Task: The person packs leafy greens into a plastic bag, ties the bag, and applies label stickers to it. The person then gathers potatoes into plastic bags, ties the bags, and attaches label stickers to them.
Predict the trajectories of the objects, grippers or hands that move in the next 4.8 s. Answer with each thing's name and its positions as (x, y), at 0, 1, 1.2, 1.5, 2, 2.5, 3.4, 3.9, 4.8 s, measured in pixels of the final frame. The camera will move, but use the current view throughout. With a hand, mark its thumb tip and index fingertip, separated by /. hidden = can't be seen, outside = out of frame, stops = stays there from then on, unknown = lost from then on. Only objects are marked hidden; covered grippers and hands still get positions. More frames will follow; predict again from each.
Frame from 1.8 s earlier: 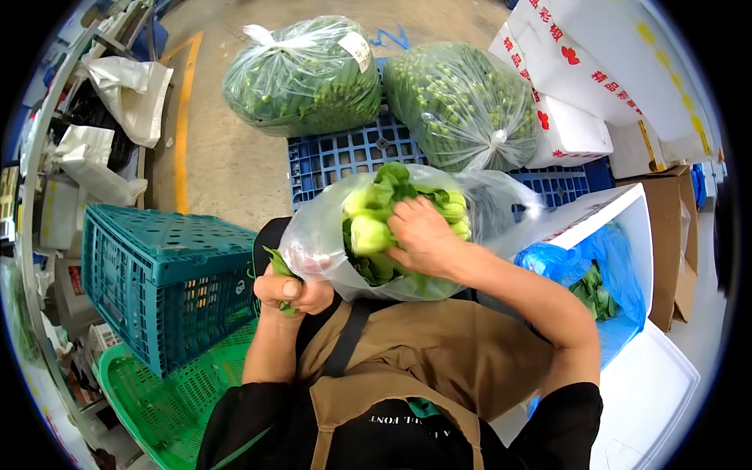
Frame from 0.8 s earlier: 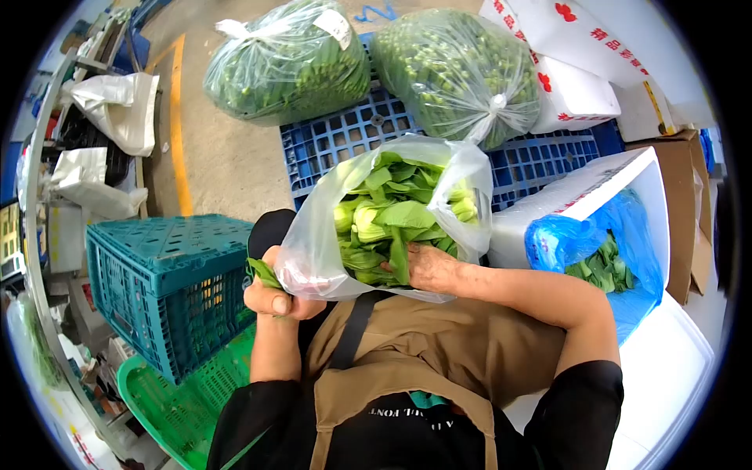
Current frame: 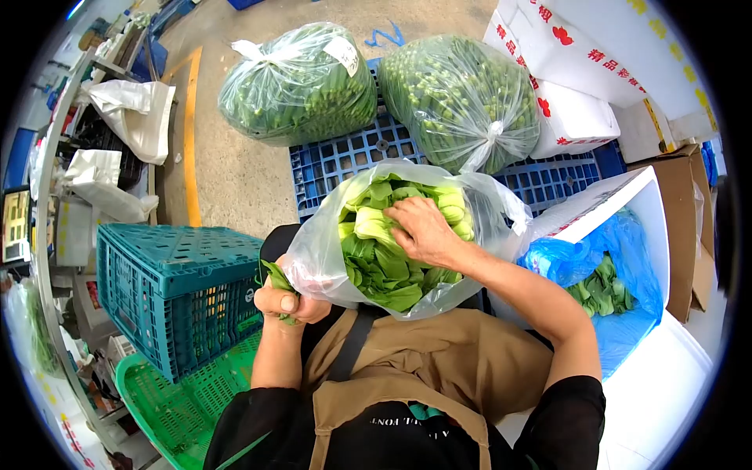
open clear plastic bag of bok choy: (399, 239) (413, 247) (413, 247) (413, 247) (413, 247) (413, 247) (409, 237) (407, 251) (420, 245)
loose bok choy leaves: (277, 277) (394, 182) (388, 190) (348, 165) (260, 234) (378, 235) (400, 301) (335, 285) (330, 317)
bok choy head: (378, 228) (455, 199) (446, 161) (411, 183) (422, 245) (440, 310) (450, 281) (457, 275) (454, 292)
left hand: (281, 305)/(333, 258) (418, 234)/(414, 187) (408, 199)/(403, 181) (376, 193)/(376, 185) (317, 244)/(309, 236) (400, 271)/(393, 240) (403, 326)/(409, 325) (343, 315)/(371, 306) (332, 342)/(388, 321)
right hand: (399, 230)/(391, 207) (438, 221)/(443, 214) (431, 222)/(432, 208) (412, 220)/(396, 190) (423, 255)/(440, 213) (434, 313)/(434, 291) (474, 246)/(449, 251) (443, 290)/(452, 310) (423, 323)/(423, 315)

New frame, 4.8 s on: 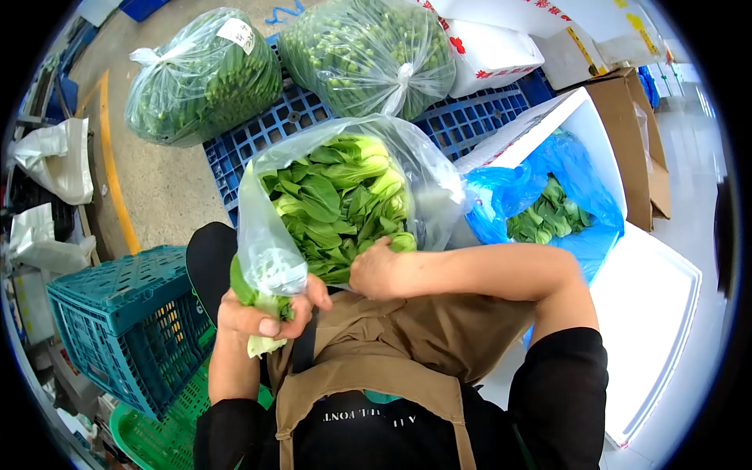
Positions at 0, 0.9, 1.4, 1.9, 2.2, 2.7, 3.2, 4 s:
open clear plastic bag of bok choy: (341, 202) (340, 204) (344, 200) (339, 204) (332, 210) (388, 186) (360, 214) (366, 205)
loose bok choy leaves: (259, 303) (258, 299) (243, 294) (250, 304) (199, 297) (310, 191) (129, 164) (289, 241)
left hand: (267, 331)/(323, 291) (262, 325)/(308, 289) (232, 298)/(278, 273) (248, 330)/(293, 277) (227, 312)/(223, 302) (339, 209)/(332, 204) (154, 195)/(175, 177) (345, 273)/(303, 233)
right hand: (373, 285)/(371, 276) (383, 267)/(376, 264) (353, 278)/(352, 275) (384, 249)/(384, 246) (369, 218)/(364, 215) (394, 244)/(393, 226) (581, 190)/(575, 185) (531, 191)/(535, 186)

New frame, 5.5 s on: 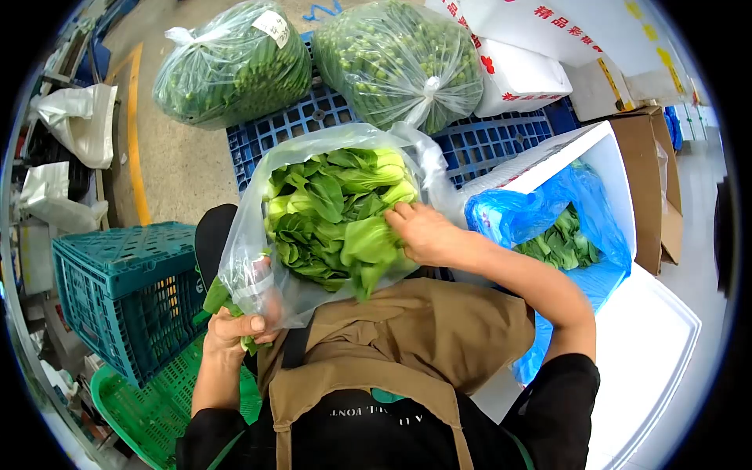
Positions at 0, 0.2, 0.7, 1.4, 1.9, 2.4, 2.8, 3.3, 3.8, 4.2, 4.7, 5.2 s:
open clear plastic bag of bok choy: (331, 217) (323, 217) (357, 209) (388, 211) (381, 211) (376, 206) (349, 208) (324, 214) (347, 203) (351, 210) (370, 209) (352, 203)
loose bok choy leaves: (223, 303) (216, 304) (203, 291) (260, 261) (245, 280) (231, 285) (211, 292) (218, 298) (201, 293) (207, 290) (217, 286) (228, 281)
handful of bok choy: hidden hidden hidden (575, 210) (575, 210) (579, 215) (583, 271) (356, 218) (358, 214) hidden hidden hidden
handful of bok choy: hidden hidden hidden hidden hidden hidden hidden hidden hidden (612, 248) (612, 248) (590, 237)
blue plastic box liner: (555, 233) (555, 233) (555, 233) (555, 233) (555, 233) (555, 233) (555, 233) (555, 233) (555, 233) (549, 253) (570, 234) (555, 236)
left hand: (261, 324)/(263, 257) (259, 327)/(259, 255) (245, 309)/(251, 277) (296, 297)/(279, 299) (300, 308)/(282, 304) (283, 296)/(279, 290) (258, 312)/(265, 277) (270, 316)/(254, 224) (246, 299)/(250, 263) (235, 270)/(230, 260) (299, 250)/(288, 232) (278, 283)/(240, 205)
right hand: (409, 243)/(392, 217) (395, 242)/(390, 236) (462, 252)/(451, 235) (556, 173)/(571, 180) (559, 180)/(565, 178) (571, 202)/(576, 203) (584, 292)/(586, 273) (393, 223)/(376, 197) (381, 237)/(364, 225) (560, 257)/(555, 259) (619, 177)/(615, 174) (576, 244)/(591, 231)

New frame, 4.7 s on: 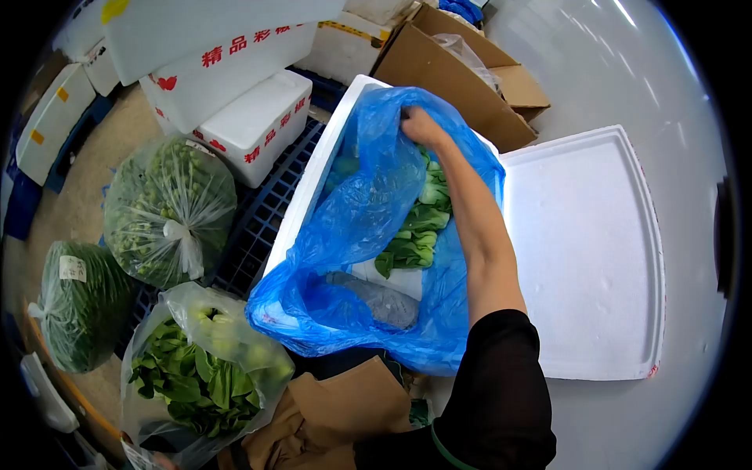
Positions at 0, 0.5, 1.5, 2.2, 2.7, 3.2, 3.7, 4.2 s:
open clear plastic bag of bok choy: (202, 371) (166, 394) (148, 433) (193, 376) (174, 354) (148, 351) (129, 371) (145, 384)
loose bok choy leaves: outside outside outside outside (129, 436) (134, 436) outside outside
handful of bok choy: (435, 188) (429, 189) (168, 377) hidden hidden hidden hidden hidden
handful of bok choy: hidden hidden hidden (432, 189) (432, 189) (418, 193) (166, 408) (173, 378)
blue plastic box liner: (382, 229) (362, 251) stops
left hand: (168, 445)/(162, 434) outside/(129, 437) outside/(150, 452) outside/(134, 439) (155, 429)/(136, 395) (152, 432)/(146, 393) (151, 463)/(134, 432) outside/(174, 461)
right hand: (399, 117)/(394, 117) (430, 200)/(432, 177) (176, 410)/(147, 403) (348, 235)/(331, 234) (394, 203)/(398, 185) (413, 207)/(413, 182) (165, 360)/(177, 356) (193, 359)/(190, 331)

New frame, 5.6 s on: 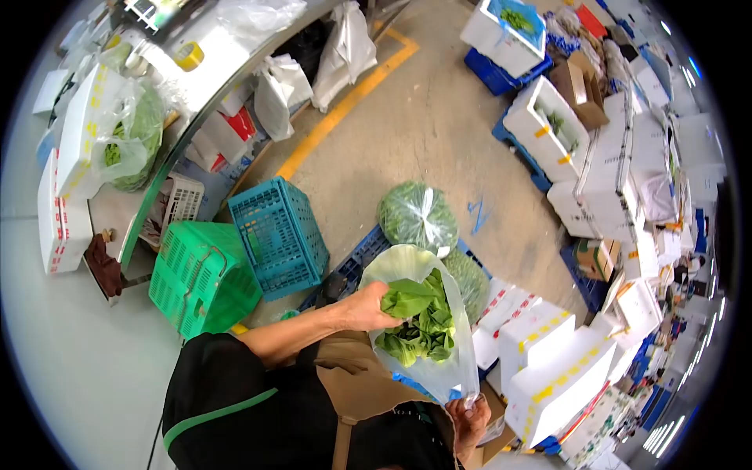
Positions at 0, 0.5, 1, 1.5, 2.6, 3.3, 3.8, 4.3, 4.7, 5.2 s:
open clear plastic bag of bok choy: (421, 320) (435, 206) (393, 74) outside outside outside outside outside outside outside
loose bok choy leaves: (407, 298) (387, 192) (392, 97) (431, 24) outside outside outside outside stops
left hand: (401, 320)/(410, 309) (399, 186)/(403, 179) (376, 41)/(382, 38) outside outside outside outside outside outside outside
right hand: (467, 412)/(469, 406) (524, 287)/(521, 276) (470, 115)/(470, 122) (499, 5)/(497, 7) outside outside outside outside outside outside

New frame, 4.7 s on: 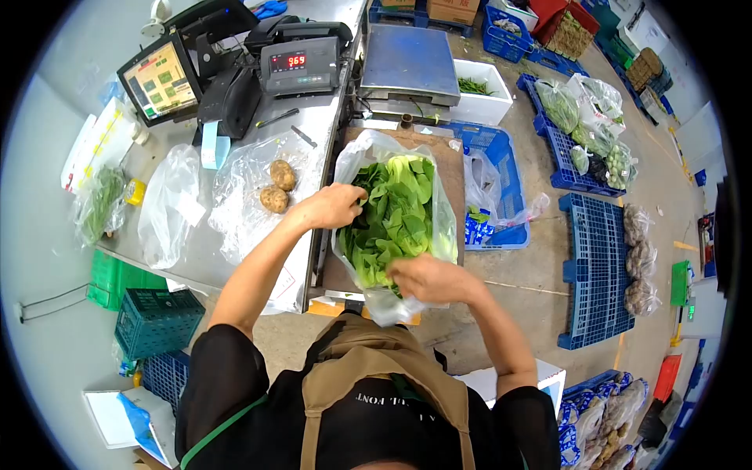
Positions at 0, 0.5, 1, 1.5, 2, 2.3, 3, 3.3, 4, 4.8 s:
open clear plastic bag of bok choy: (395, 221) (385, 222) (377, 230) (392, 228) stops
bunch of bok choy heads: hidden hidden (377, 208) (481, 244) (445, 227) (495, 237) (555, 280) (495, 275) hidden hidden
small bok choy head: hidden hidden hidden hidden hidden hidden (430, 191) (528, 244) hidden hidden
left hand: (360, 210)/(365, 200) (341, 407)/(376, 403) (347, 222)/(350, 223) (402, 192)/(418, 182) (445, 176)/(441, 165) (443, 178)/(438, 167) (428, 185)/(434, 173) (490, 240)/(497, 218) (407, 293)/(426, 276) (419, 221)/(416, 214)
right hand: (403, 281)/(402, 280) (405, 254)/(427, 240) (409, 247)/(417, 234) (467, 277)/(478, 236) (453, 258)/(455, 178) (514, 227)/(494, 207) (560, 271)/(546, 247) (515, 264)/(502, 222) unknown

